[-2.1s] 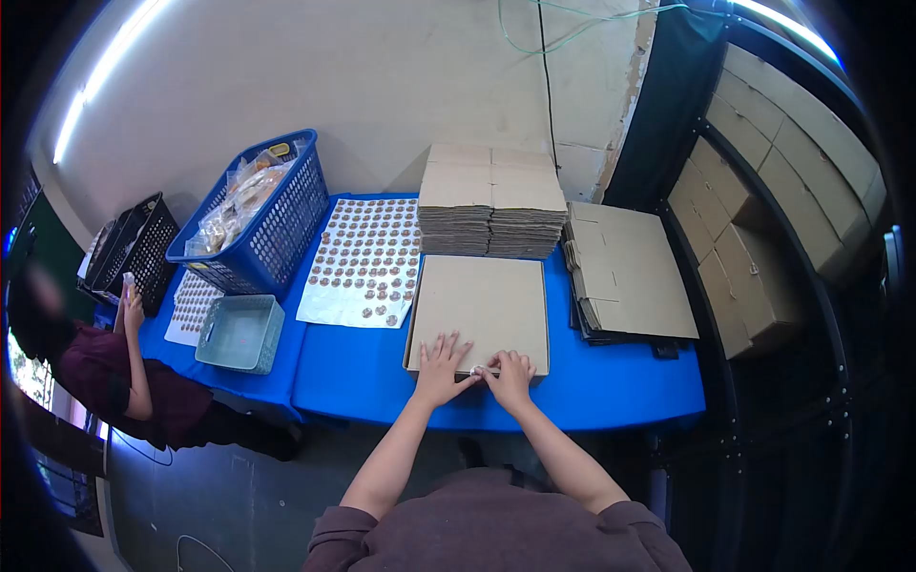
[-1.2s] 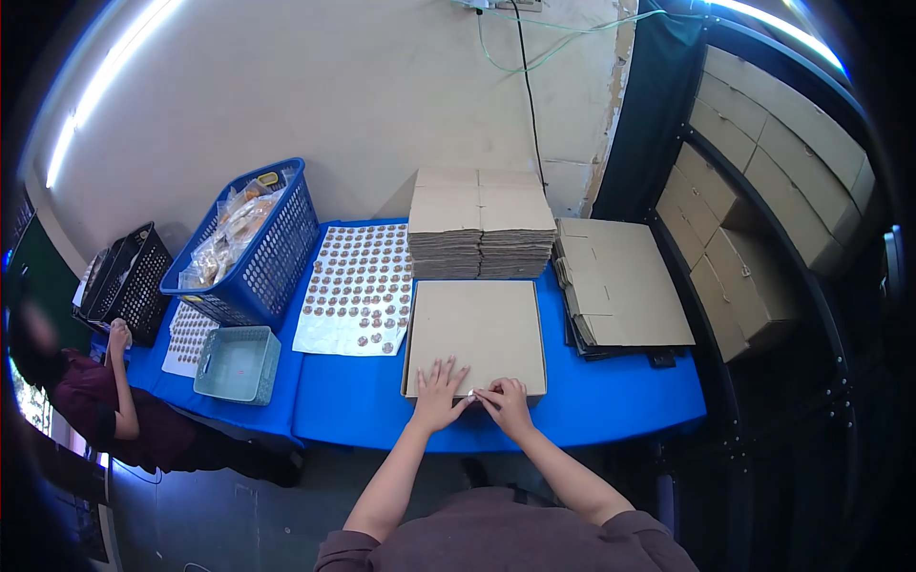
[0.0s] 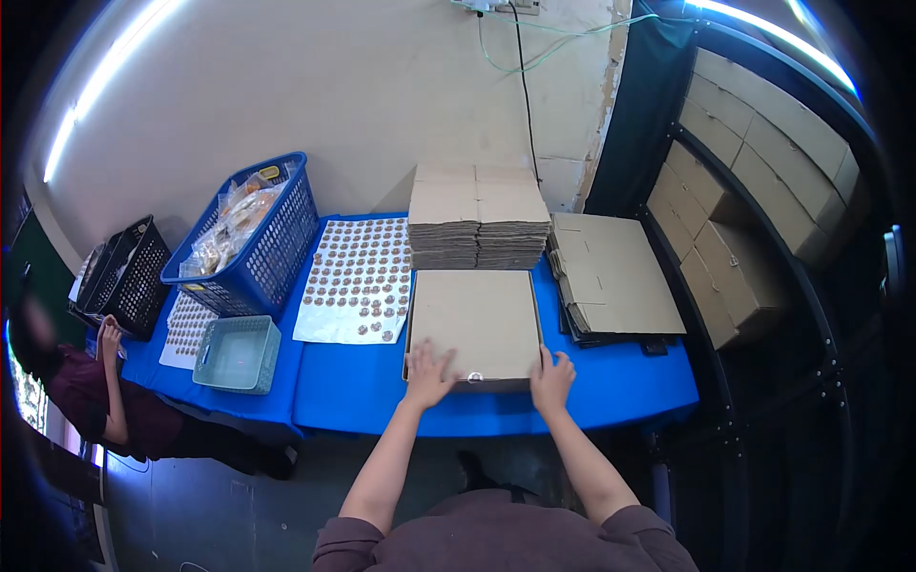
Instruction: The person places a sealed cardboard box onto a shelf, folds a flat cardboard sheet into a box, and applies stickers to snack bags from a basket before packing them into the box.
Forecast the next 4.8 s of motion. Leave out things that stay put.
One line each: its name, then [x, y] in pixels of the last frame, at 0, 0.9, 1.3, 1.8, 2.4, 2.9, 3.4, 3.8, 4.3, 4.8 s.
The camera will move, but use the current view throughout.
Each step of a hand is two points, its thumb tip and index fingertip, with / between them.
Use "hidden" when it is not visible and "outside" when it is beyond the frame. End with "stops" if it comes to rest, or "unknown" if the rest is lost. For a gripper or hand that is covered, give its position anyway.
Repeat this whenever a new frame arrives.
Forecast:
closed cardboard box: [475, 327] [504, 408] [552, 328] [727, 297] [763, 304] [759, 261] [753, 255] stops
round seal sticker: [475, 378] [496, 473] [555, 411] [712, 371] [748, 328] [753, 238] [750, 237] stops
foldable cardboard box blank: [615, 275] [615, 275] [615, 275] [615, 275] [615, 275] [615, 275] [615, 275] [615, 275] [633, 270] [645, 272]
left hand: [464, 384]/[455, 347] [440, 455]/[441, 453] [498, 445]/[451, 393] [676, 369]/[652, 318] [721, 356]/[710, 314] [683, 370]/[677, 351] [647, 348]/[650, 337] [622, 357]/[621, 332] [610, 324]/[616, 317] [609, 323]/[615, 314]
right hand: [534, 365]/[545, 344] [566, 457]/[567, 446] [632, 388]/[615, 378] [769, 378]/[755, 366] [797, 369]/[784, 366] [785, 303]/[782, 300] [765, 288]/[783, 273] [766, 281]/[782, 271] [734, 346]/[734, 339] [676, 371]/[663, 372]

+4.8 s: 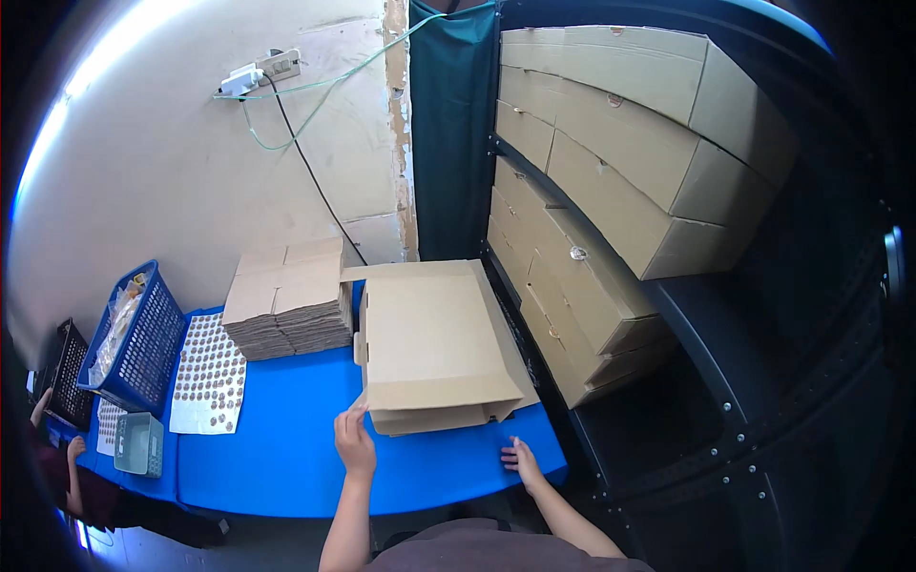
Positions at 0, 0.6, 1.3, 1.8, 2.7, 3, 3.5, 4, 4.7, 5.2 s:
foldable cardboard box blank: [437, 340] [449, 367] [448, 354] [455, 360] [435, 330] [450, 359] [456, 363] [207, 340] [157, 394] [209, 421]
left hand: [361, 419]/[364, 409] [406, 466]/[401, 450] [431, 438]/[440, 420] [429, 438]/[439, 426] [375, 406]/[376, 390] [398, 430]/[412, 420] [353, 454]/[369, 444] [168, 490]/[147, 479] [120, 474]/[106, 457] [150, 474]/[141, 459]
right hand: [513, 442]/[507, 440] [527, 415]/[511, 419] [524, 415]/[515, 412] [532, 397]/[516, 396] [513, 418]/[496, 413] [493, 444]/[483, 434] [482, 435]/[476, 429] [462, 379]/[460, 372] [274, 428]/[288, 415] [293, 455]/[303, 446]

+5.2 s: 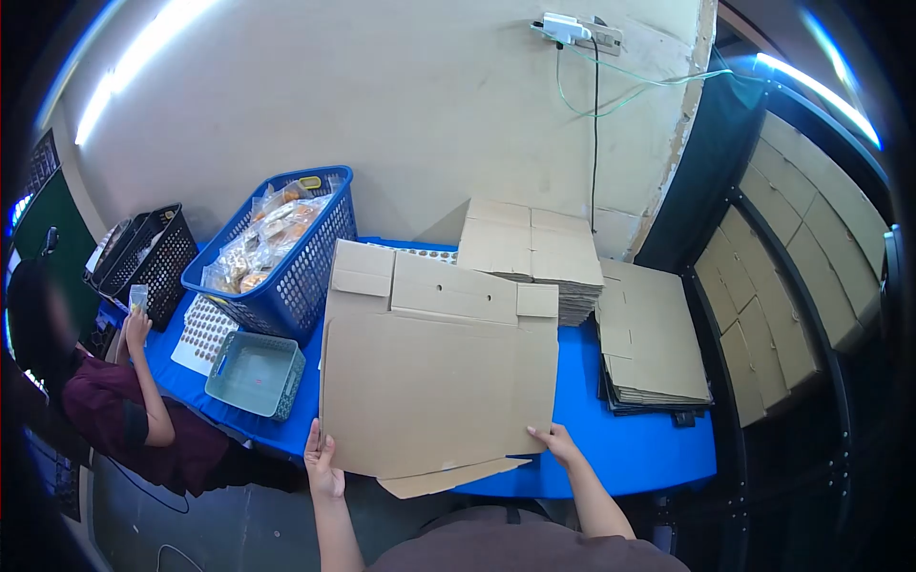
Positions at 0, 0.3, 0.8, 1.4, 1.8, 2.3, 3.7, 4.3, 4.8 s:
foldable cardboard box blank: [437, 379] [477, 384] [509, 410] [506, 407] [518, 404] [518, 380] [487, 411] [496, 417] [512, 417]
left hand: [331, 440]/[317, 417] [373, 430]/[364, 411] [416, 431]/[413, 420] [446, 475]/[427, 424] [435, 466]/[381, 425] [407, 454]/[390, 438] [407, 509]/[405, 489] [423, 509]/[416, 487] [462, 488]/[448, 476]
right hand: [528, 430]/[530, 421] [577, 435]/[582, 427] [596, 448]/[601, 454] [595, 439]/[592, 443] [636, 388]/[623, 387] [629, 328]/[618, 310] [543, 281]/[558, 246] [510, 497]/[506, 476] [529, 504]/[527, 480]

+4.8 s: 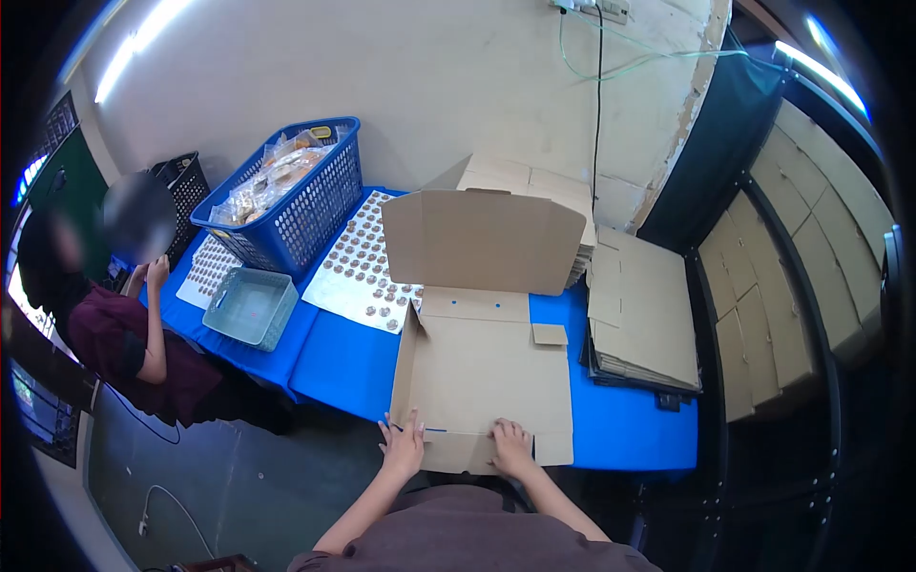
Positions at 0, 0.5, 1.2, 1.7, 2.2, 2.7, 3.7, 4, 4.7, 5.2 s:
foldable cardboard box blank: [482, 365] [506, 376] [525, 387] [527, 382] [488, 360] [464, 352] [460, 341] [468, 340] [475, 358] [486, 338]
left hand: [421, 428]/[411, 415] [425, 448]/[425, 423] [435, 449]/[445, 432] [442, 445]/[448, 437] [402, 426]/[411, 417] [387, 411]/[404, 409] [426, 399]/[428, 390] [422, 399]/[425, 401] [415, 380]/[402, 353] [417, 357]/[416, 332]
right hand: [491, 461]/[492, 434] [515, 481]/[506, 440] [543, 471]/[539, 468] [578, 457]/[576, 446] [572, 448]/[575, 442] [550, 431]/[533, 426] [469, 426]/[480, 411] [485, 428]/[492, 420] [527, 397]/[544, 385] [539, 373]/[545, 360]

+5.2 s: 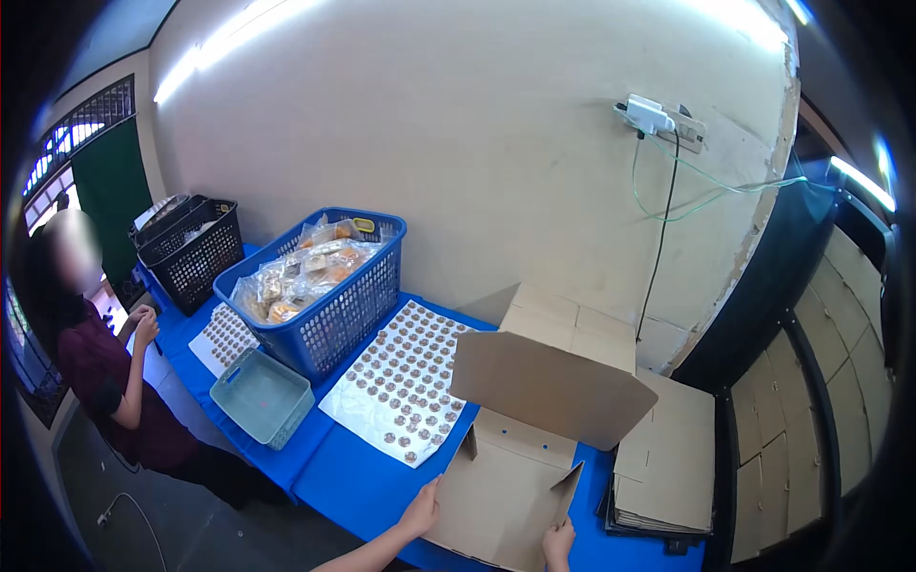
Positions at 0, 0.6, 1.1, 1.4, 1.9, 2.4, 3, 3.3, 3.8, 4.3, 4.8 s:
foldable cardboard box blank: [508, 493] [508, 498] [505, 503] [499, 500] [497, 504] [499, 507] [431, 390] stops
clear bag of yellow stick snacks: [283, 309] [283, 309] [283, 309] [283, 309] [283, 309] [283, 309] [283, 309] [272, 310] [303, 301] [308, 269] [298, 255]
left hand: [433, 501]/[436, 475] [428, 513]/[432, 486] [426, 517]/[429, 491] [425, 521]/[426, 496] [425, 519]/[424, 496] [429, 516]/[420, 485] [251, 286]/[250, 280] [264, 310]/[267, 312] [269, 305]/[269, 309] [271, 300]/[272, 303] [271, 297]/[271, 303]
right hand: [555, 527]/[563, 514] [551, 539]/[563, 522] [525, 477]/[537, 455] [502, 465]/[510, 446] [500, 477]/[507, 456] [502, 492]/[509, 474] [285, 333]/[282, 327] [272, 317]/[275, 307] [312, 313]/[300, 279] [320, 272]/[316, 249] [305, 259]/[301, 241]

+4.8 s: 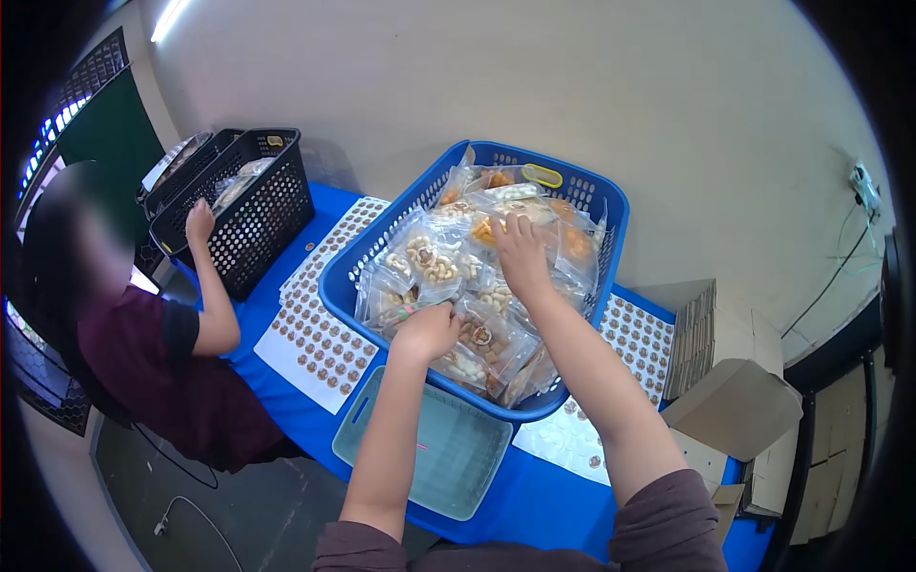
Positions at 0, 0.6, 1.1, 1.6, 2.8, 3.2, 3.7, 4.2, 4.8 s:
clear bag of white ring snacks: [431, 259] [431, 259] [429, 246] [443, 247] [472, 279] [475, 257] [450, 280] stops
clear bag of brown snacks: [482, 337] [483, 338] [457, 284] [484, 235] [532, 218] [503, 232] [520, 238] [496, 260] [468, 247]
clear bag of yellow stick snacks: [488, 233] [504, 269] stops
left hand: [459, 316]/[447, 320] [463, 315]/[450, 321] [458, 302]/[433, 272] [437, 260]/[397, 234] [422, 283]/[423, 256] [461, 280]/[448, 263] [444, 298]/[417, 283] [453, 333]/[463, 329] [420, 270]/[428, 247]
right hand: [506, 244]/[496, 211] [470, 328]/[478, 320] [465, 307]/[454, 282] [507, 227]/[496, 219] [542, 207]/[526, 214] [519, 212]/[498, 231] [512, 225]/[501, 231] [498, 258]/[497, 251] [487, 245]/[482, 246]

